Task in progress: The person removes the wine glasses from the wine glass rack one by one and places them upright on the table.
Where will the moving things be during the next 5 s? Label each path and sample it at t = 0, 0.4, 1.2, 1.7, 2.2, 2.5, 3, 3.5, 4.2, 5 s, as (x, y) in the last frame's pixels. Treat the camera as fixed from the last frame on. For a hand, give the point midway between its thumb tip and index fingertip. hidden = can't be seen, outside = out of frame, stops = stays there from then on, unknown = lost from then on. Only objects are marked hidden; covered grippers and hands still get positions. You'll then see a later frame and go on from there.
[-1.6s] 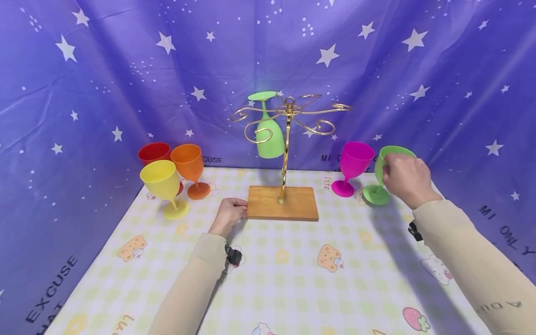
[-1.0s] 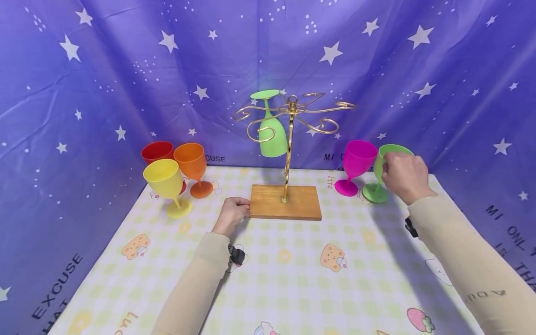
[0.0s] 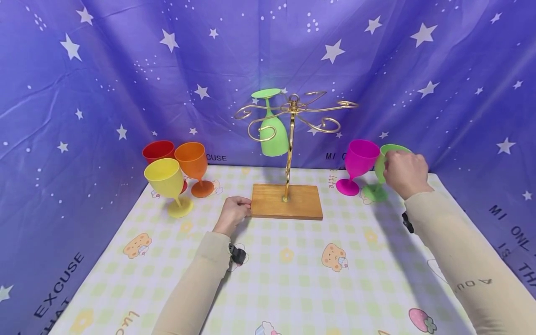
right hand: (399, 165) (400, 163) (387, 162) (371, 174) (355, 184) (347, 191) (339, 197) (335, 201) (330, 204) (327, 206)

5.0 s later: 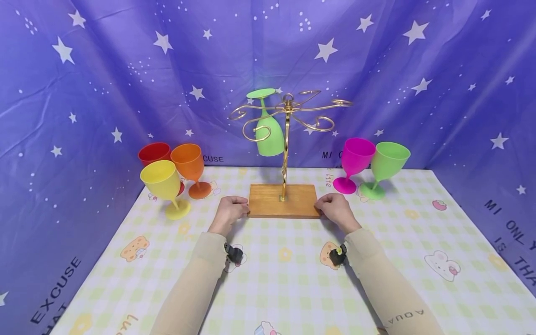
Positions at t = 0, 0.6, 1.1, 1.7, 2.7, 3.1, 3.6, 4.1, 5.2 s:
green plastic wine glass: (268, 128) (268, 128) (268, 128) (268, 128) (268, 128) (268, 128) (269, 129) (267, 128) (259, 123)
left hand: (255, 206) (250, 197) (248, 171) (246, 139) (251, 102) (255, 97) (258, 94) (254, 94) (248, 88)

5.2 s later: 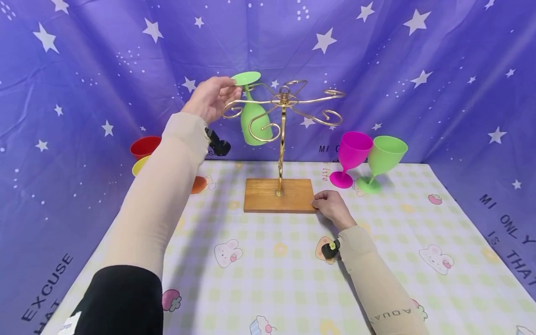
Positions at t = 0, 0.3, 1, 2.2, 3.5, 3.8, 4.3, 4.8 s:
green plastic wine glass: (255, 116) (256, 114) (257, 116) (249, 123) (233, 140) (229, 147) (232, 166) (239, 184)
left hand: (243, 80) (248, 79) (253, 79) (240, 85) (212, 105) (210, 112) (215, 132) (226, 152)

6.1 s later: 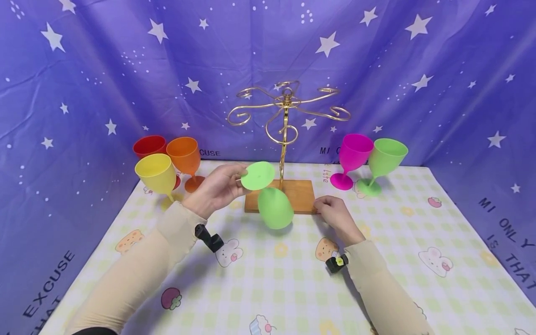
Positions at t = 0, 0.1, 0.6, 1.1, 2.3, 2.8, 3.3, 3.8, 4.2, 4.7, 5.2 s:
green plastic wine glass: (271, 200) (274, 199) (279, 195) (285, 196) (310, 195) (334, 185) (344, 180) (359, 182) (364, 181) (369, 182) (372, 181)
left hand: (259, 170) (260, 170) (260, 168) (256, 175) (252, 196) (251, 198) (253, 203) stops
right hand: (322, 204) (320, 202) (309, 202) (318, 196) (345, 189) (367, 177) (375, 172) (382, 171) (387, 171) (391, 174) (391, 178)

